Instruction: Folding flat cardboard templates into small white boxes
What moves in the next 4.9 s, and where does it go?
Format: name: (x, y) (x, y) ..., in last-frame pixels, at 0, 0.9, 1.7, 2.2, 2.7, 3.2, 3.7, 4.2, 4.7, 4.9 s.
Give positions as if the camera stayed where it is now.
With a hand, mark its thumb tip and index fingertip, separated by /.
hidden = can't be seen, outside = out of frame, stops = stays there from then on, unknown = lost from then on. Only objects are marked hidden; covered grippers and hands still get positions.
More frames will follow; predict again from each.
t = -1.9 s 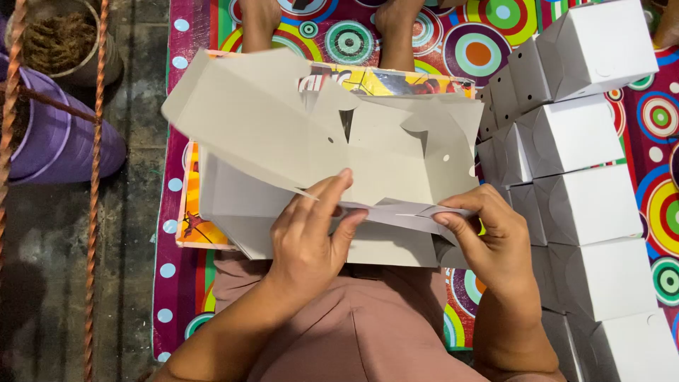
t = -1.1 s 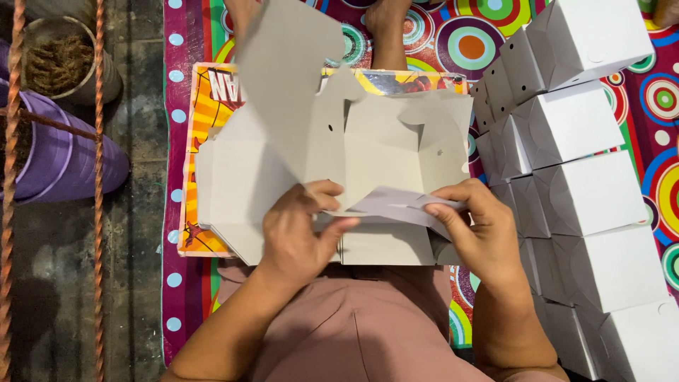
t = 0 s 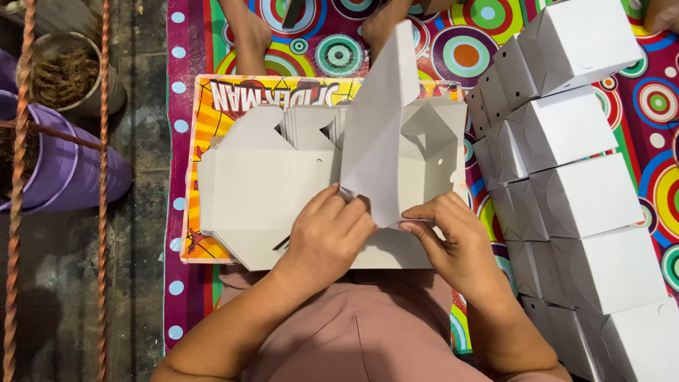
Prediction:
white cardboard folding box: (398, 154) (311, 178) (368, 193) (396, 188) (380, 178) (379, 179) (383, 190) (394, 190) (381, 197) (375, 191)
left hand: (381, 217)/(365, 221) (267, 230)/(266, 233) (349, 242)/(354, 227) (384, 253)/(398, 190) (339, 221)/(357, 179) (322, 188)/(331, 196) (337, 200)/(343, 203) (353, 214)/(356, 213) (335, 198)/(348, 181) (287, 192)/(290, 172)
right hand: (403, 221)/(402, 217) (444, 198)/(444, 167) (419, 272)/(438, 215) (402, 265)/(401, 225) (442, 189)/(446, 146) (468, 178)/(501, 146) (431, 205)/(460, 163) (415, 211)/(423, 192) (378, 251)/(393, 199) (378, 245)/(398, 184)

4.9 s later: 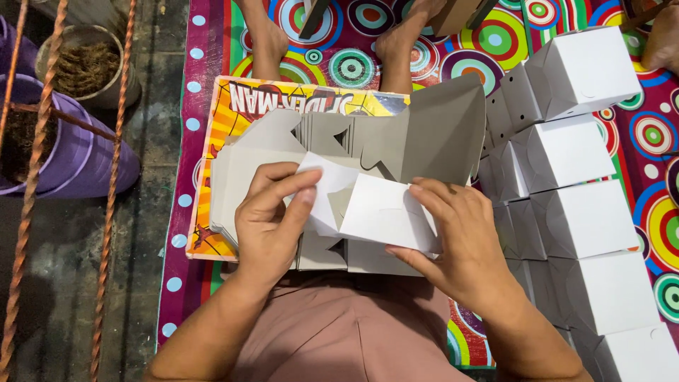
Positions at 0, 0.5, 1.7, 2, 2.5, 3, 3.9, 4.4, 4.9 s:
white cardboard folding box: (393, 196) (397, 203) (357, 167) (375, 180) (375, 169) (382, 170) (376, 201) (372, 210) (385, 212)
left hand: (309, 192)/(313, 172) (372, 206)/(376, 186) (280, 197)/(342, 166) (312, 224)/(357, 191) (319, 205)/(358, 183) (326, 204)/(365, 182) (371, 280)/(302, 175) (373, 276)/(351, 188) (375, 276)/(367, 198)
right hand: (390, 250)/(415, 191) (389, 256)/(399, 202) (414, 255)/(438, 229) (475, 232)/(501, 173) (423, 238)/(446, 203) (413, 217)/(451, 192) (483, 258)/(443, 198) (428, 204)/(406, 189) (450, 198)/(420, 205)

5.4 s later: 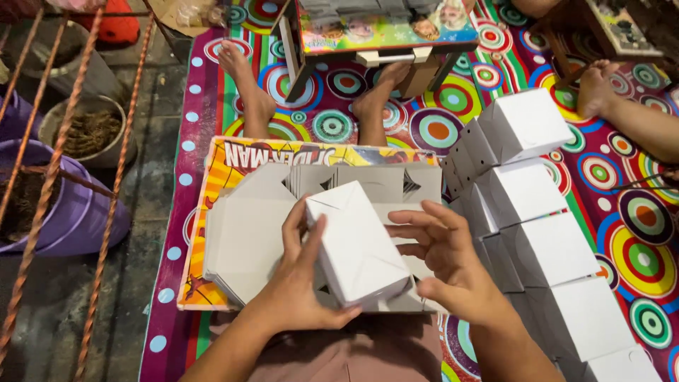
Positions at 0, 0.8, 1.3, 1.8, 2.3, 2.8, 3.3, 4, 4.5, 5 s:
white cardboard folding box: (358, 244) (365, 224) (379, 212) (378, 217) (550, 172) (557, 174) (513, 170) stops
white cardboard folding box: (308, 233) (308, 233) (308, 233) (308, 233) (308, 233) (341, 226) (334, 224) (336, 224) (342, 223) (335, 223)
left hand: (356, 312)/(323, 216) (356, 285)/(306, 216) (357, 285)/(321, 209) (369, 270)/(320, 198) (386, 321)/(392, 267) (380, 301)/(376, 286) (361, 267)/(363, 269) (364, 259)/(367, 263) (375, 267)/(375, 270) (367, 271)/(370, 267)
right hand: (424, 290)/(426, 206) (363, 285)/(408, 210) (360, 290)/(414, 205) (385, 265)/(432, 209) (592, 216)/(598, 197) (584, 189)/(595, 200) (541, 203)/(571, 190) (434, 256)/(427, 254) (415, 263)/(403, 272) (412, 258)/(406, 263)

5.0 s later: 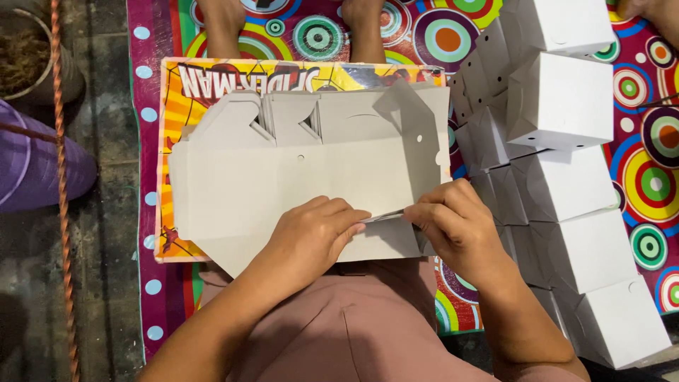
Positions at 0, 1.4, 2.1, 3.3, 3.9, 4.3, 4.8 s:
white cardboard folding box: (562, 101) (572, 97) (586, 96) stops
white cardboard folding box: (318, 178) (319, 182) (314, 176) (308, 160) (350, 152) (361, 166) (353, 209)
left hand: (361, 226)/(365, 220) (356, 231)/(361, 229) (351, 219)/(352, 216) (324, 203)/(309, 169) (366, 210)/(362, 180) (351, 237)/(338, 220) (294, 220)/(326, 231)
right hand: (414, 209)/(407, 215) (548, 123)/(631, 82) (549, 124)/(617, 70) (411, 195)/(415, 195) (400, 211)/(401, 209) (453, 229)/(446, 181) (404, 264)/(404, 183)

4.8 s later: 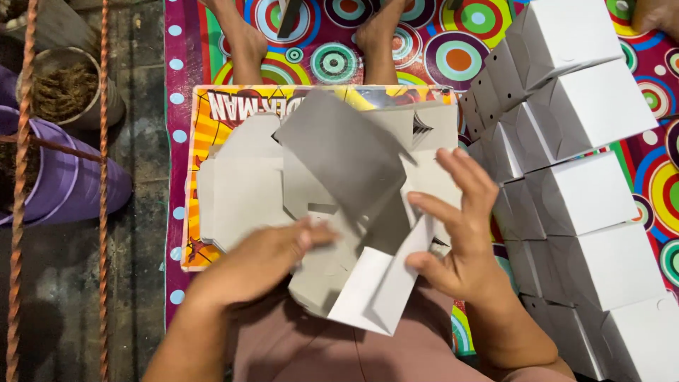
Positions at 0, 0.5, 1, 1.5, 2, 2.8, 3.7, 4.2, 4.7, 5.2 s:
white cardboard folding box: (361, 218) (342, 220) (383, 206) (391, 214) (381, 223) (376, 207) (370, 200) (373, 205) (357, 179) (353, 175)
left hand: (308, 229)/(339, 241) (355, 303)/(377, 245) (319, 245)/(343, 218) (346, 253)/(368, 229) (344, 241)/(369, 215) (347, 226)/(331, 189) (361, 216)/(356, 185) (359, 220)/(366, 176) (279, 195)/(369, 167) (292, 190)/(351, 178)
right hand: (410, 270)/(409, 194) (405, 237)/(372, 197) (463, 171)/(466, 146) (411, 222)/(419, 183) (401, 289)/(387, 220) (391, 265)/(398, 201) (372, 246)/(383, 196) (377, 254)/(391, 202) (369, 248)/(406, 213) (425, 196)/(439, 144)

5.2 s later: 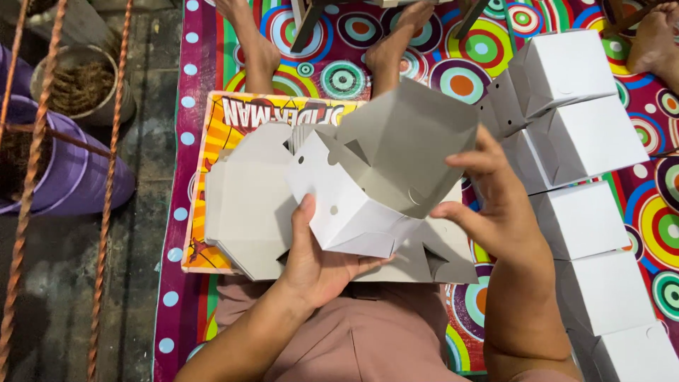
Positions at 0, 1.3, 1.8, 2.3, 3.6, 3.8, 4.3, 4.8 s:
white cardboard folding box: (366, 186) (370, 209) (373, 219) (377, 216) (395, 176) (398, 172) (421, 174) (637, 199)
left hand: (308, 196)/(361, 189) (375, 273)/(308, 196) (377, 277)/(323, 205) (381, 273)/(348, 203) (373, 254)/(358, 187) (384, 251)/(361, 190) (414, 255)/(388, 229) (389, 271)/(396, 222)
right hand: (435, 210)/(451, 161) (421, 183)/(391, 175) (419, 225)/(391, 216) (406, 233)/(419, 163) (385, 250)/(447, 152) (385, 255)/(443, 155) (409, 251)/(467, 151) (620, 253)/outside

